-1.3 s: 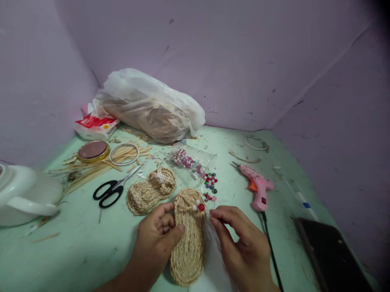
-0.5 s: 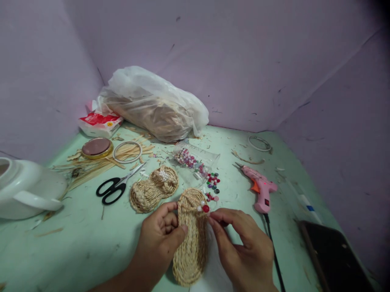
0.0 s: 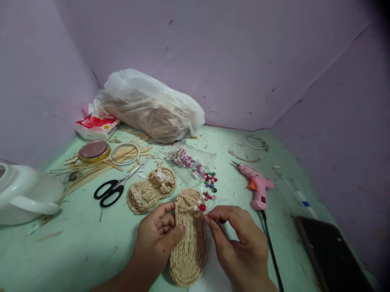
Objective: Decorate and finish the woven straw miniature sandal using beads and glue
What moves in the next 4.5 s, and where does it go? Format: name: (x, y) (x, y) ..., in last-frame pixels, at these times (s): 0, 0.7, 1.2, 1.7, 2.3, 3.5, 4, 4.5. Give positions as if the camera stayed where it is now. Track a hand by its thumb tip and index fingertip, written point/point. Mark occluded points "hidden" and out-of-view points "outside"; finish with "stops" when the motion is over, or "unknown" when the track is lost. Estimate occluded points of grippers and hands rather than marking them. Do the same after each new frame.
woven straw sandal with red bead: (188, 238) (198, 234) (207, 225) (209, 226) (213, 236) (216, 225) (217, 225) (213, 233)
left hand: (188, 225)/(183, 209) (198, 222)/(190, 204) (190, 210)/(182, 205) (195, 203)/(191, 205) (202, 210)/(199, 212) (210, 217)/(203, 219) (207, 214)/(201, 217) (197, 205)/(197, 214)
right hand: (211, 218)/(211, 220) (224, 207)/(218, 200) (220, 216)/(214, 200) (222, 208)/(218, 208) (215, 214)/(211, 217) (208, 234)/(213, 242) (209, 235)/(213, 240) (214, 234)/(218, 226)

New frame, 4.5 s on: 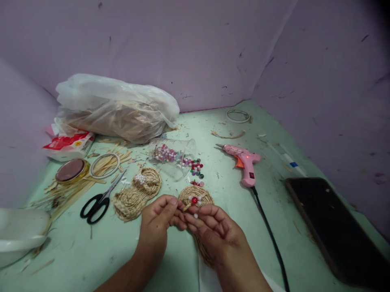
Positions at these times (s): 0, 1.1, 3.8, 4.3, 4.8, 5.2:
pink hot glue gun: (244, 161) (244, 161) hidden hidden (266, 179) (238, 161)
small white bead: (196, 216) (195, 237) hidden hidden hidden (161, 237)
left hand: (180, 199)/(182, 207) (191, 241)/(198, 242) (196, 261)/(198, 255) (195, 261)/(198, 255) (192, 261)/(199, 256) (158, 204)/(167, 204)
right hand: (195, 224)/(201, 213) (214, 249)/(205, 226) unknown

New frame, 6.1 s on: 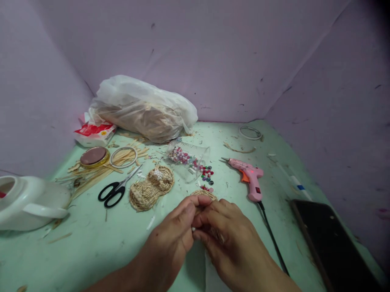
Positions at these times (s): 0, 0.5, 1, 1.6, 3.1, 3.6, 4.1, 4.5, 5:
woven straw sandal with red bead: (205, 195) (205, 195) (205, 195) (205, 195) (205, 195) (230, 213) (234, 212) (232, 213) (230, 213)
white tissue sheet: (213, 277) (213, 277) (213, 277) (213, 277) (256, 281) (291, 272) stops
small white bead: (193, 230) (205, 220) (199, 214) (193, 207) (194, 209) (198, 210) stops
left hand: (190, 203)/(210, 201) (198, 223)/(212, 229) (197, 228)/(213, 235) (194, 206)/(203, 209) (198, 208)/(205, 210) (203, 210)/(210, 212) (206, 208)/(210, 209) stops
right hand: (200, 226)/(192, 229) (213, 221)/(206, 227) (210, 233)/(205, 230) (229, 209)/(221, 178) (270, 290)/(253, 264) (215, 253)/(214, 237) (225, 251)/(224, 226) (231, 250)/(228, 225) (227, 249)/(225, 223)

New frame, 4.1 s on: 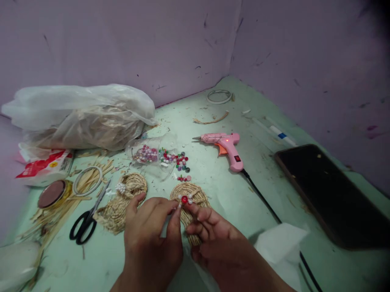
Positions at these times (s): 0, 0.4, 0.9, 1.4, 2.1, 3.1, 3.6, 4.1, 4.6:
woven straw sandal with red bead: (193, 209) (192, 211) (192, 211) (191, 211) (191, 213) (192, 230) (194, 230) (190, 217) (194, 225)
left hand: (176, 209)/(180, 209) (175, 209)/(180, 209) (175, 206)/(179, 209) (171, 207)/(170, 202) (174, 205)/(178, 208) (163, 228)/(164, 235) (178, 235)/(185, 232) (185, 226)/(185, 227) (191, 229)/(189, 239)
right hand: (200, 255)/(200, 221) (202, 254)/(202, 219) (199, 254)/(199, 219) (199, 253)/(198, 215) (197, 254)/(198, 217) (225, 245)/(223, 221) (201, 222)/(202, 199) (201, 209)/(210, 190) (217, 197)/(216, 184)

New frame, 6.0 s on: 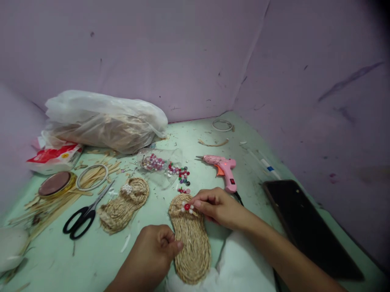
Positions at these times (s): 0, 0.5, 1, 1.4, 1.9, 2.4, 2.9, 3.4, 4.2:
woven straw sandal with red bead: (191, 238) (190, 238) (194, 237) (194, 237) (194, 237) (187, 225) (187, 198) (214, 172) (180, 224)
left hand: (182, 242)/(173, 253) (181, 241)/(172, 253) (183, 243)/(179, 256) (184, 243)/(181, 255) (183, 242)/(181, 255) (178, 225)/(171, 238) (162, 216)/(171, 228) (160, 224)/(163, 227) (165, 175)/(163, 165)
right hand: (191, 203)/(191, 214) (193, 204)/(188, 202) (200, 198)/(199, 197) (191, 201)/(192, 200) (194, 194)/(195, 199) (217, 186)/(218, 192) (193, 222)/(203, 222) (226, 190)/(230, 196) (202, 180)/(206, 174)

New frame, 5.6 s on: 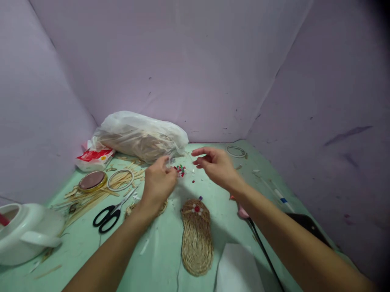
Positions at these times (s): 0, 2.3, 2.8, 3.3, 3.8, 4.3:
woven straw sandal with red bead: (196, 237) (196, 237) (208, 254) (215, 262) (216, 270) (218, 262)
clear plastic cup of beads: (179, 168) (181, 160) (178, 161) stops
small bunch of pink beads: (198, 208) (198, 208) (198, 208) (200, 212) (199, 205) (183, 142)
left hand: (173, 169)/(172, 157) (182, 160)/(186, 162) (195, 202)/(196, 202) (206, 210)/(202, 204) (206, 203)/(196, 207) (192, 136)/(183, 143)
right hand: (200, 162)/(192, 156) (198, 191)/(198, 180) (225, 246)/(217, 239) (236, 255)/(231, 249) (232, 250)/(227, 246) (220, 232)/(214, 221)

